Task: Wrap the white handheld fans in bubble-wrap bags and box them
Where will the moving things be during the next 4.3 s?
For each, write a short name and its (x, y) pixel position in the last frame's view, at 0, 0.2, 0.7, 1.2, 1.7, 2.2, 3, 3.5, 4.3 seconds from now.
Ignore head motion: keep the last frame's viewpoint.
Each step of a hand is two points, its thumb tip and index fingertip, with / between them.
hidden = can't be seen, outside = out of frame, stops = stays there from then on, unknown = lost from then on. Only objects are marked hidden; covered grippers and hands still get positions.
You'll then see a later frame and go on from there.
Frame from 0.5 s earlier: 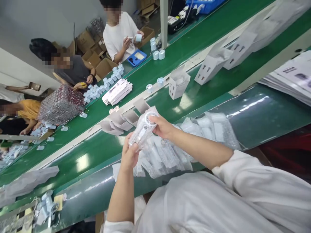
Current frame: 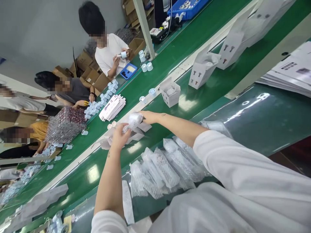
bubble-wrapped handheld fan: (132, 122) (137, 121) (147, 112) (155, 105) (155, 105) hidden hidden hidden hidden
bubble-wrapped handheld fan: (138, 179) (138, 179) (138, 179) (138, 179) (138, 179) (138, 179) (134, 179) (124, 132) (136, 124)
white product box: (144, 125) (144, 126) (141, 118) (155, 107) (162, 101) stops
white product box: (136, 135) (136, 135) (136, 135) (136, 135) (140, 126) (131, 134) (127, 139) (136, 134) (141, 129)
white product box: (120, 136) (120, 136) (120, 136) (120, 136) (127, 136) (108, 157) (108, 154) stops
white product box: (105, 144) (105, 144) (105, 144) (115, 142) (116, 137) (96, 161) (101, 161) stops
left hand: (128, 131)/(127, 126) (133, 127)/(136, 123) (147, 124)/(147, 121) (115, 143)/(113, 142) (114, 138)/(110, 136) (100, 161)/(93, 161) (146, 190)/(131, 178) (118, 135)/(118, 133) (139, 126)/(134, 122)
right hand: (144, 122)/(137, 119) (145, 123)/(137, 118) (149, 123)/(143, 114) (160, 111)/(154, 98) (138, 124)/(136, 119) (129, 131)/(130, 123) (128, 171)/(129, 155) (132, 130)/(128, 124) (142, 130)/(134, 122)

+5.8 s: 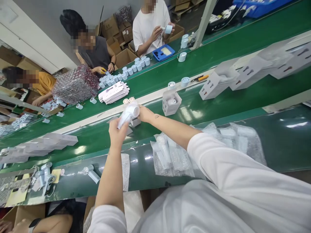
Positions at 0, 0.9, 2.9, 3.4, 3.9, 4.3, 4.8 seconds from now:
bubble-wrapped handheld fan: (128, 115) (143, 110) (164, 103) stops
bubble-wrapped handheld fan: (160, 157) (160, 157) (155, 135) (160, 131) (116, 121) (128, 116) (134, 115)
white product box: hidden (140, 110) (163, 106) stops
white product box: hidden (124, 124) (136, 119) (136, 119) (133, 120) (133, 120) (137, 120)
left hand: (125, 125)/(121, 121) (130, 129)/(127, 127) unknown

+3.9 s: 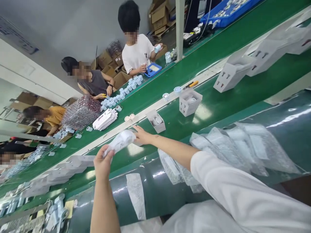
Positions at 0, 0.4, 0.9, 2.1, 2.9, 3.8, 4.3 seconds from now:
bubble-wrapped handheld fan: (119, 142) (130, 135) (136, 133) (147, 127) stops
white handheld fan: (103, 202) (103, 202) (103, 202) (103, 202) (105, 202) (178, 208) (195, 217)
bubble-wrap bag: (136, 195) (136, 195) (136, 195) hidden (151, 181) (156, 178) (159, 176)
white product box: (136, 138) (136, 138) (140, 137) (149, 128) stops
left hand: (112, 151)/(109, 148) (125, 141)/(128, 137) (131, 131)/(133, 128) unknown
right hand: (135, 140)/(131, 137) (138, 140)/(130, 130) (140, 140)/(135, 128) (144, 155)/(143, 149) (145, 173)/(144, 169) (173, 203)/(170, 189) (188, 205)/(184, 195)

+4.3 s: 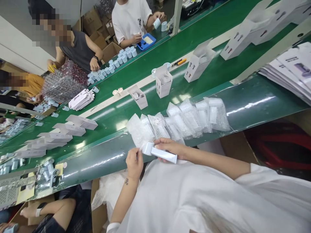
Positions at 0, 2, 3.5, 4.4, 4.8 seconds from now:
white handheld fan: (158, 152) (74, 121) (130, 105) hidden hidden
bubble-wrap bag: (138, 133) (75, 124) hidden hidden hidden
bubble-wrapped handheld fan: (148, 126) (148, 126) (148, 126) (82, 147) (85, 121)
white product box: (84, 122) (94, 120) (142, 97) stops
white product box: hidden hidden (84, 119) (83, 122) (99, 119)
left hand: (139, 152)/(141, 152) (70, 128)/(69, 128) (138, 132)/(138, 136) (85, 155)/(81, 156) (83, 127)/(82, 126)
right hand: (155, 147)/(154, 144) (96, 122)/(88, 116) (152, 126)/(152, 118) (89, 128)/(80, 122) (103, 121)/(96, 115)

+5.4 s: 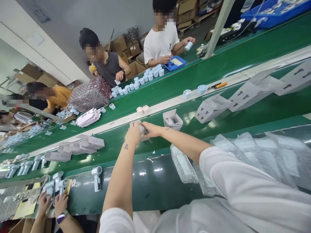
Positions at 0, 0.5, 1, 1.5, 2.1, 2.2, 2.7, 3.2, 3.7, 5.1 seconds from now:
bubble-wrapped handheld fan: (183, 164) (183, 164) (168, 172) (151, 181) (111, 144) (117, 140) (130, 136) (153, 129) stops
bubble-wrapped handheld fan: hidden (208, 176) (208, 176) (208, 176) (208, 176) (208, 176) (208, 176) (208, 176) (209, 168) (98, 145)
white product box: (144, 133) (184, 118) stops
white product box: (93, 142) (93, 142) (93, 142) (99, 140) (128, 141) (128, 140) (131, 138) (153, 129) stops
white product box: hidden hidden hidden hidden (95, 144) (95, 144) (95, 144) (95, 144) (95, 144) (117, 144)
left hand: (142, 133)/(140, 128) (145, 148)/(144, 147) unknown
right hand: (145, 136)/(139, 127) (151, 132)/(148, 128) (137, 154)/(136, 156) (101, 146)/(95, 139) (128, 143)/(121, 136) (131, 142)/(125, 134) (133, 143)/(128, 134) (155, 138)/(148, 131) (200, 161)/(191, 151) (118, 145)/(112, 137)

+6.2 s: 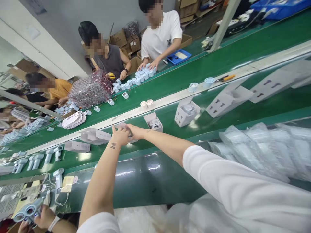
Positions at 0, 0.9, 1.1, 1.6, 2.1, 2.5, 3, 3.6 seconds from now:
bubble-wrapped handheld fan: hidden (243, 162) (234, 153) (107, 167) (99, 135) (115, 137) (114, 135) hidden
white product box: (128, 135) (137, 131) stops
white product box: (101, 136) (101, 136) (101, 136) (101, 136) (110, 137) (119, 138) (118, 136) (127, 136)
left hand: (130, 138)/(130, 133) (210, 164)/(201, 161) (244, 175)/(204, 151) (99, 175)/(96, 173) (93, 139)/(93, 137) (113, 138)/(113, 135) (115, 142)/(114, 137) (255, 184)/(241, 183)

